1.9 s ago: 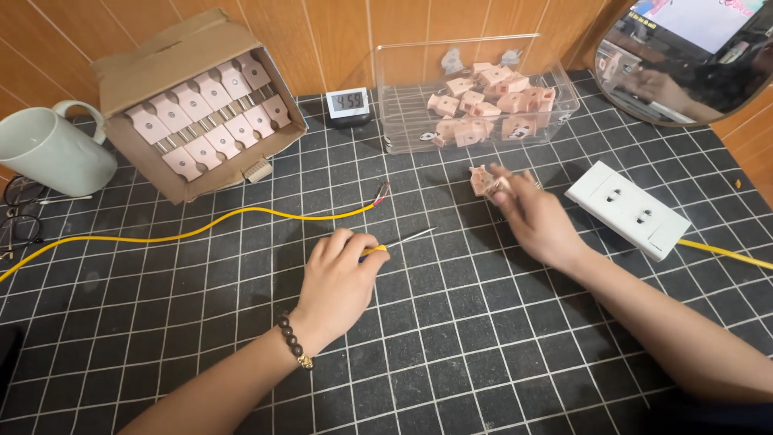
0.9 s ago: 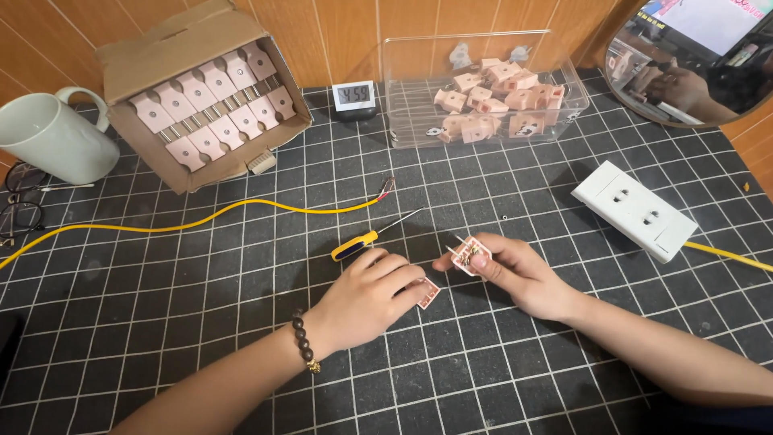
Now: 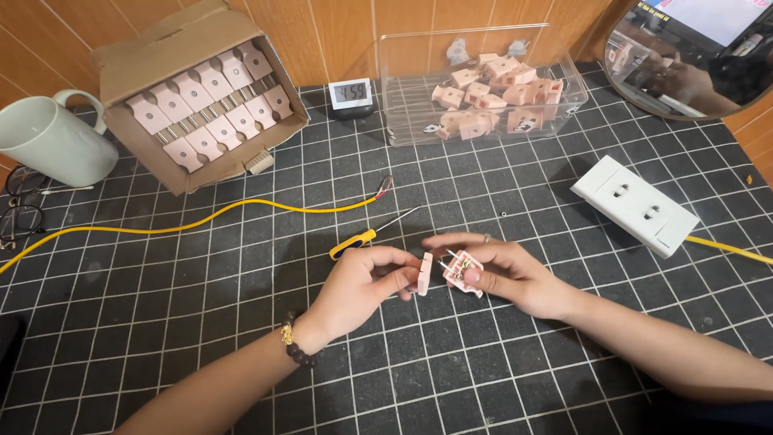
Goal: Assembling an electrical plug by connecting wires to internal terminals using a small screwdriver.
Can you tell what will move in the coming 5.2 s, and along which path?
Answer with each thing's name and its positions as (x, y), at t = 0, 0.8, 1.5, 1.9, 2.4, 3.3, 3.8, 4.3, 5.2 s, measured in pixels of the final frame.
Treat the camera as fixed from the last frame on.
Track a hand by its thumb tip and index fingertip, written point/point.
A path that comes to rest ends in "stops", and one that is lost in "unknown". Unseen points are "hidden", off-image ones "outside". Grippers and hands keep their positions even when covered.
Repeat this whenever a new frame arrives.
pink plug body with prongs: (463, 271) (456, 273) (461, 253) (447, 271) (445, 277) (444, 289) (441, 279) (442, 280) (436, 274)
pink plug cover: (424, 273) (434, 285) (428, 274) (435, 276) (437, 282) (443, 300) (444, 289) (445, 289) (439, 286)
left hand: (418, 272)/(424, 269) (433, 304)/(433, 260) (424, 297)/(430, 251) (433, 298)/(435, 253) (439, 300)/(434, 262) (438, 304)/(431, 288) (435, 293)/(430, 283) (435, 291)/(431, 281) (432, 284)/(428, 281)
right hand: (462, 268)/(445, 282) (448, 273)/(430, 287) (458, 252)/(442, 256) (457, 262)/(427, 262) (452, 287)/(427, 272) (445, 314)/(430, 297) (441, 305)/(430, 285) (441, 302)/(431, 287) (449, 294)/(442, 284)

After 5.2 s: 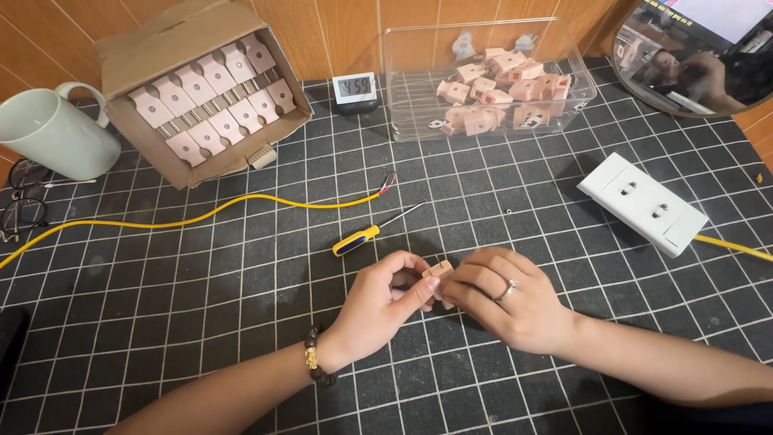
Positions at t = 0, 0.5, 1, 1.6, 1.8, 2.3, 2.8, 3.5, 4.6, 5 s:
yellow and blue screwdriver: (372, 231) (372, 231) (372, 231) (372, 231) (372, 231) (372, 231) (372, 231) (372, 231) (381, 229) (382, 215)
pink plug body with prongs: (440, 273) (440, 270) (438, 269) (436, 270) (434, 268) (442, 279) (453, 300) (444, 283) (491, 213) (489, 210)
pink plug cover: (442, 285) (441, 283) (439, 281) (438, 274) (436, 271) (443, 282) (452, 306) (446, 291) (490, 218) (487, 214)
left hand: (436, 283)/(431, 280) (434, 279)/(430, 278) (435, 279)/(430, 278) (421, 267)/(424, 267) (421, 262)/(424, 266) (428, 274)/(430, 272) (442, 295)/(441, 290) (436, 287)/(430, 279) (362, 259)/(378, 225) (374, 232)/(383, 210)
right hand: (453, 293)/(445, 283) (451, 288)/(450, 281) (450, 289)/(452, 279) (512, 219)/(503, 206) (529, 211)/(521, 207) (499, 226)/(494, 223) (460, 298)/(446, 297) (439, 312)/(430, 287) (481, 228)/(477, 209) (479, 226)/(479, 207)

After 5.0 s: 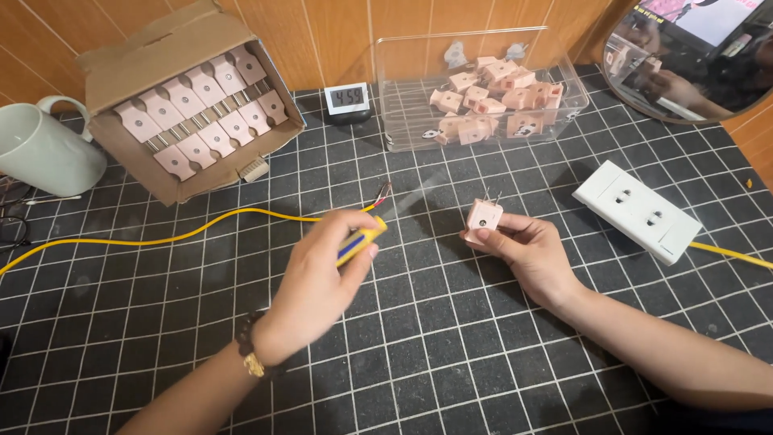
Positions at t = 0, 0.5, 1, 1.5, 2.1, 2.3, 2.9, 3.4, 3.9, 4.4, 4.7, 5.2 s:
yellow and blue screwdriver: (377, 227) (411, 274) (421, 284) (422, 289) (421, 296) (412, 287) (420, 289) (414, 289) (411, 268) (412, 271) (416, 277) (419, 288)
pink plug body with prongs: (484, 217) (475, 227) (467, 238) (465, 241) (461, 245) (461, 245) (462, 245) (462, 246) (480, 225) (484, 223) (474, 233) (493, 241)
pink plug cover: (482, 222) (473, 231) (461, 243) (459, 245) (455, 249) (455, 248) (456, 248) (456, 248) (474, 229) (477, 227) (468, 238) (486, 245)
left hand: (369, 244)/(378, 222) (406, 287)/(407, 270) (425, 300)/(423, 283) (419, 295)/(422, 308) (427, 308)/(426, 306) (419, 299)/(404, 277) (441, 320)/(437, 284) (421, 301)/(409, 285) (409, 277)/(413, 257) (402, 273)/(426, 282) (381, 287)/(410, 265) (418, 291)/(438, 311)
right hand: (475, 234)/(473, 215) (469, 246)/(462, 231) (459, 260)/(457, 241) (458, 263)/(454, 245) (457, 266)/(452, 249) (457, 266)/(451, 248) (458, 264)/(453, 251) (457, 264)/(452, 251) (477, 246)/(475, 223) (488, 225)/(482, 206) (482, 239)/(468, 242) (499, 269)/(501, 243)

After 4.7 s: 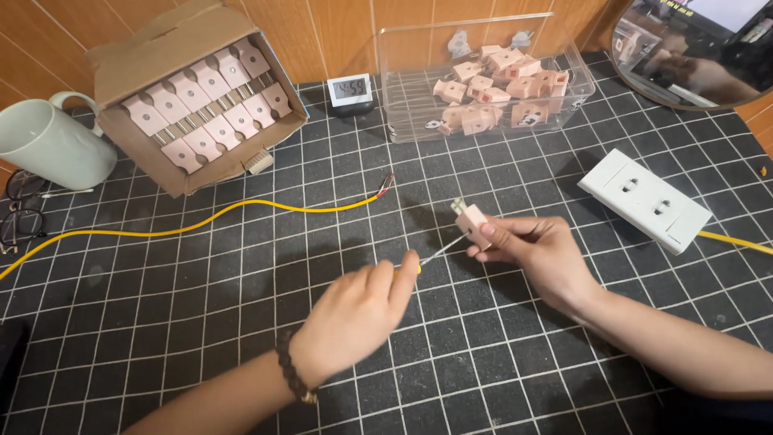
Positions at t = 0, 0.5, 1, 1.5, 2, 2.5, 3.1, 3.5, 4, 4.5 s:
yellow and blue screwdriver: (417, 268) (419, 278) (409, 275) (399, 258) (412, 276) (412, 277) (414, 280) (409, 267) (413, 302) (402, 269)
pink plug body with prongs: (476, 225) (494, 232) (478, 218) (498, 201) (497, 214) (491, 220) (489, 227) (479, 224) (508, 250) (474, 231)
pink plug cover: (470, 230) (487, 236) (472, 222) (492, 205) (492, 218) (485, 224) (482, 230) (471, 227) (501, 252) (468, 233)
left hand: (383, 278)/(411, 257) (418, 282)/(438, 302) (429, 286)/(423, 270) (403, 272)/(413, 243) (414, 286)/(423, 274) (416, 289)/(415, 280) (415, 283)/(427, 306) (413, 278)/(407, 259) (416, 290)/(455, 298) (379, 274)/(420, 253)
right hand: (484, 230)/(470, 234) (499, 260)/(502, 234) (483, 242)/(480, 212) (514, 202)/(491, 191) (515, 217)/(492, 216) (507, 227)/(482, 214) (501, 248)/(491, 223) (487, 241)/(478, 223) (512, 281)/(521, 251) (483, 250)/(477, 230)

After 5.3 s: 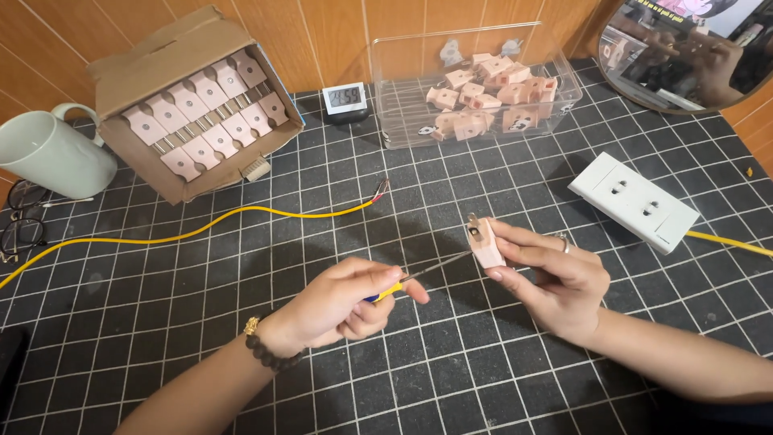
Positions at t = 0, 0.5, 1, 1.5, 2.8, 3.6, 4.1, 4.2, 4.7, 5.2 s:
yellow and blue screwdriver: (396, 286) (403, 272) (402, 270) (388, 235) (399, 252) (398, 249) (397, 252) (395, 256) (393, 251) (387, 253)
pink plug body with prongs: (486, 243) (475, 236) (462, 237) (473, 221) (481, 221) (480, 223) (481, 224) (479, 224) (476, 225) (443, 287)
pink plug cover: (478, 247) (468, 239) (456, 241) (467, 224) (474, 223) (473, 226) (473, 226) (471, 227) (469, 227) (437, 291)
left hand: (397, 271)/(424, 302) (405, 285)/(407, 269) (403, 280)/(397, 261) (379, 236)/(379, 224) (386, 250)/(401, 249) (395, 256)/(402, 242) (387, 253)/(399, 244) (377, 251)/(392, 247) (389, 258)/(397, 242) (429, 311)/(428, 258)
right hand: (486, 270)/(498, 243) (472, 251)/(477, 235) (462, 247)/(462, 231) (469, 236)/(474, 212) (479, 238)/(485, 214) (480, 236)/(482, 218) (480, 239)/(483, 218) (477, 237)/(481, 218) (476, 239)/(479, 217) (453, 317)/(442, 245)

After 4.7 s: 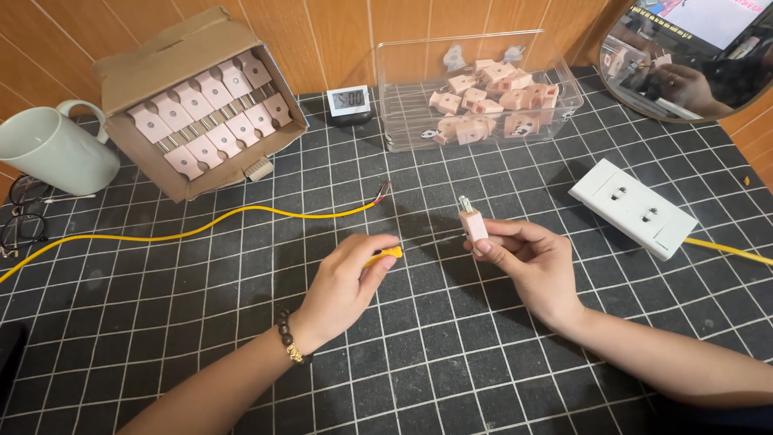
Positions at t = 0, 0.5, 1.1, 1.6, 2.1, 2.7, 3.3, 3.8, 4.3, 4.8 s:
pink plug body with prongs: (476, 227) (443, 288) (273, 119) hidden hidden hidden hidden hidden hidden hidden
pink plug cover: (469, 230) (436, 291) (273, 121) hidden hidden hidden hidden hidden hidden hidden
pink two-prong plug: (444, 103) (444, 103) (444, 103) (444, 103) (444, 103) (433, 99) (453, 258) (413, 220) (410, 216) (412, 231)
left hand: (389, 259)/(397, 243) (428, 311)/(428, 258) (280, 128)/(274, 114) (273, 113)/(251, 83) (418, 84)/(415, 106) (438, 96)/(424, 93) (446, 307)/(457, 287) (427, 304)/(434, 290) (410, 271)/(409, 236) (403, 269)/(407, 249)
right hand: (476, 241)/(479, 220) (452, 318)/(442, 246) (451, 288)/(436, 256) (453, 285)/(437, 262) (451, 285)/(437, 268) (451, 287)/(437, 277) (474, 276)/(451, 239) (451, 284)/(438, 269) (463, 257)/(453, 250) (461, 262)/(449, 245)

